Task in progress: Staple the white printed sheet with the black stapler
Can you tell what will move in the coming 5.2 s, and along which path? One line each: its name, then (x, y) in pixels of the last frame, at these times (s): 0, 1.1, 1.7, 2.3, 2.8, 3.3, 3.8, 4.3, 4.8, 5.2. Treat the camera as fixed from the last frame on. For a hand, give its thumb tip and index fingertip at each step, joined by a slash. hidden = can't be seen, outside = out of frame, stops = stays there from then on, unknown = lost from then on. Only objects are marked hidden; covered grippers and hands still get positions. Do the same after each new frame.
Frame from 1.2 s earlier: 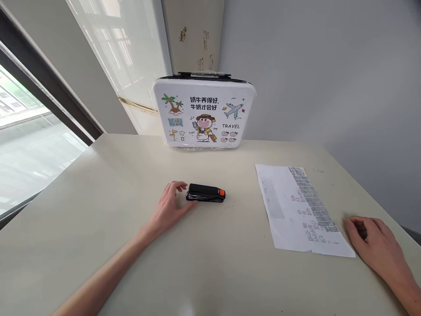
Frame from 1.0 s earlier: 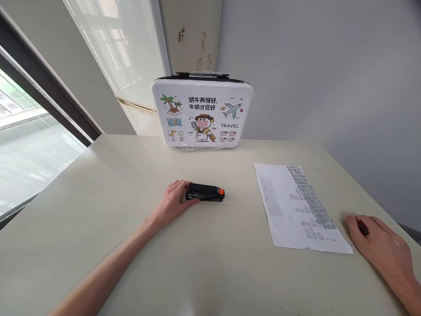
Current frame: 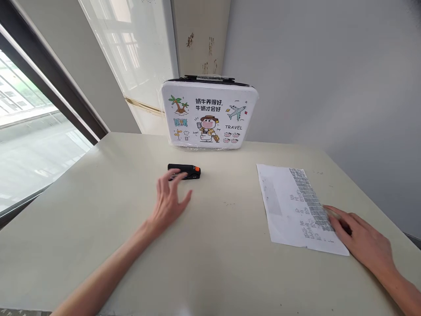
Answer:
white printed sheet: (295, 208) (231, 223) (221, 241) (206, 246) (175, 245) stops
bunch of silver staple strips: hidden hidden (294, 219) (292, 209) (297, 215) (246, 192) (203, 172) (208, 172) stops
left hand: (190, 191)/(187, 174) (218, 242)/(228, 223) (208, 255)/(218, 228) (196, 250)/(206, 226) (162, 243)/(172, 221) (154, 196)/(157, 195) (177, 174)/(172, 161) (166, 172)/(163, 163) (154, 180)/(152, 184) (153, 178)/(152, 180)
right hand: (331, 219)/(327, 211) (286, 214)/(282, 209) (287, 221)/(284, 215) (286, 209)/(283, 207) (289, 216)/(289, 205) (270, 197)/(272, 199) (203, 159)/(202, 166) (227, 158)/(220, 163) (257, 184)/(253, 189) (257, 184)/(253, 188)

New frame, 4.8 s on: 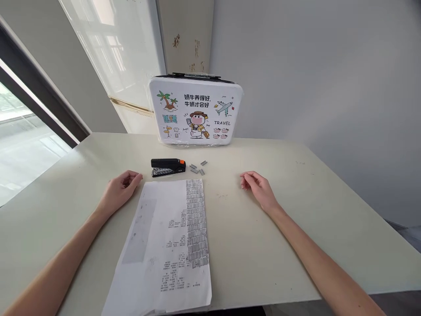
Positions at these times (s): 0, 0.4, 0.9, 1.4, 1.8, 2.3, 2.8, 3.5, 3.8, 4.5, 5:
black stapler with orange button: (168, 167) (168, 167) (168, 166) (162, 160) (230, 195) (258, 206) (256, 211) (256, 210) (256, 209) (262, 218) (263, 220)
left hand: (143, 176)/(140, 182) (142, 175)/(140, 178) (165, 165)/(161, 156) (161, 162)/(157, 155) (225, 195)/(227, 185) (174, 201)/(176, 188) (155, 193)/(152, 181) (155, 196)/(154, 185) (190, 214)/(193, 206) (225, 219)/(223, 215) (196, 180)/(197, 177)
right hand: (246, 174)/(243, 180) (246, 174)/(243, 180) (246, 174)/(242, 180) (245, 175)/(241, 181) (233, 200)/(228, 185) (260, 209)/(255, 202) (261, 209)/(253, 205) (273, 195)/(263, 195) (271, 198)/(261, 197) (266, 222)/(260, 214) (267, 224)/(261, 216)

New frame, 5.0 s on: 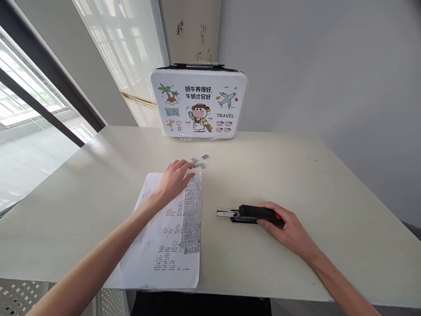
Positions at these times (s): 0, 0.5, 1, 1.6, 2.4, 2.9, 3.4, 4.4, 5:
black stapler with orange button: (257, 215) (258, 215) (259, 214) (258, 214) (258, 217) (257, 225) (266, 229) (273, 236) (270, 235)
white printed sheet: (163, 227) (163, 227) (163, 227) (163, 227) (163, 227) (163, 234) (196, 223) (229, 213) (231, 214)
silver staple strip: (203, 166) (202, 168) (231, 213) (226, 213) hidden hidden hidden hidden hidden
left hand: (193, 172)/(195, 170) (203, 175)/(203, 176) (230, 215)/(231, 215) (224, 217)/(223, 209) (237, 218)/(230, 210) (168, 295)/(185, 254) (187, 273)/(237, 259) (235, 259)/(270, 251) (238, 257)/(273, 249)
right hand: (259, 219)/(255, 211) (259, 219)/(255, 210) (260, 218)/(255, 210) (260, 219)/(256, 210) (262, 220)/(258, 213) (259, 228)/(255, 221) (268, 233)/(263, 225) (260, 211)/(249, 200) (257, 210)/(248, 201)

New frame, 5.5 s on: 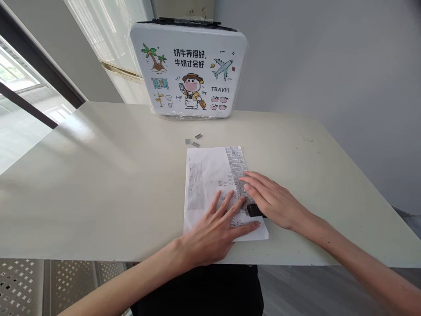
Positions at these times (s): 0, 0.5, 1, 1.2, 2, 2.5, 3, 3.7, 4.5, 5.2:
black stapler with orange button: (258, 211) (252, 210) (263, 210) (271, 208) (317, 194) (270, 179) (213, 169) (212, 170) (207, 170) (220, 164)
white printed sheet: (221, 191) (221, 191) (221, 191) (214, 196) (266, 179) (277, 168) stops
silver staple strip: (216, 190) (216, 190) (216, 190) (216, 190) (216, 190) (216, 190) (216, 190) (216, 190) (183, 167) hidden
left hand: (227, 232)/(261, 224) (228, 232)/(260, 225) (231, 237)/(259, 226) (232, 255)/(249, 225) (247, 212)/(255, 187) (221, 166)/(225, 157) (179, 154)/(183, 156) (173, 148)/(178, 153) (181, 156)/(190, 160) (193, 168)/(197, 156)
right hand: (248, 186)/(239, 180) (245, 190)/(236, 176) (259, 203)/(245, 192) (268, 213)/(261, 205) (316, 198)/(321, 191) (270, 184)/(272, 177) (220, 162)/(216, 164) (222, 165)/(220, 166) (220, 176)/(208, 177) (220, 169)/(221, 163)

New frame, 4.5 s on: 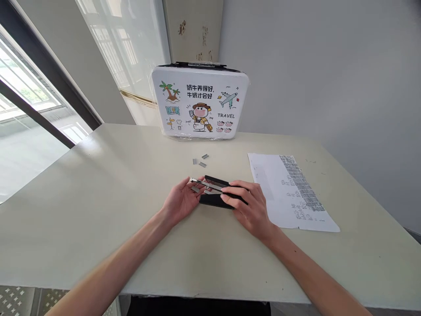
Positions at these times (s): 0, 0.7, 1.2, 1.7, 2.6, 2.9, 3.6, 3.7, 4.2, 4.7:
black stapler with orange button: (218, 192) (230, 186) (200, 169) (194, 166) stops
silver staple strip: (196, 189) hidden hidden (193, 191) (331, 188) (323, 187) stops
left hand: (193, 177)/(202, 181) (205, 190)/(209, 178) (186, 174)/(189, 180) (186, 173)/(203, 178) (197, 179)/(197, 189) (196, 195)/(180, 196) (194, 193)/(184, 198) stops
right hand: (232, 199)/(221, 201) (231, 191)/(233, 185) (198, 172)/(203, 168) (193, 192)/(194, 189) (316, 180)/(315, 178) (283, 179)/(280, 172) (268, 192)/(261, 181) (262, 196)/(255, 183) (264, 193)/(257, 180) (258, 199)/(258, 177)

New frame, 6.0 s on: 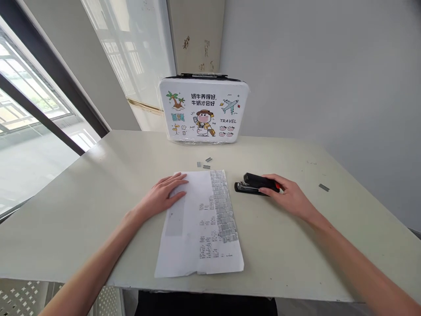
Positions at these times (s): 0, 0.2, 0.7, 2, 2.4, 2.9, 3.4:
black stapler with orange button: (257, 184) (265, 198) (265, 204) stops
silver staple strip: (207, 167) (207, 167) (207, 167) hidden (212, 166) (234, 197) (238, 202)
left hand: (186, 194)/(189, 184) (182, 193)/(187, 183) (187, 193)/(191, 188) (215, 172)/(213, 169) (215, 166)/(214, 168) (237, 198)/(239, 196) (241, 201)/(243, 201)
right hand: (260, 187)/(259, 182) (270, 201)/(267, 196) (284, 194)/(271, 195) (269, 206)/(267, 201) stops

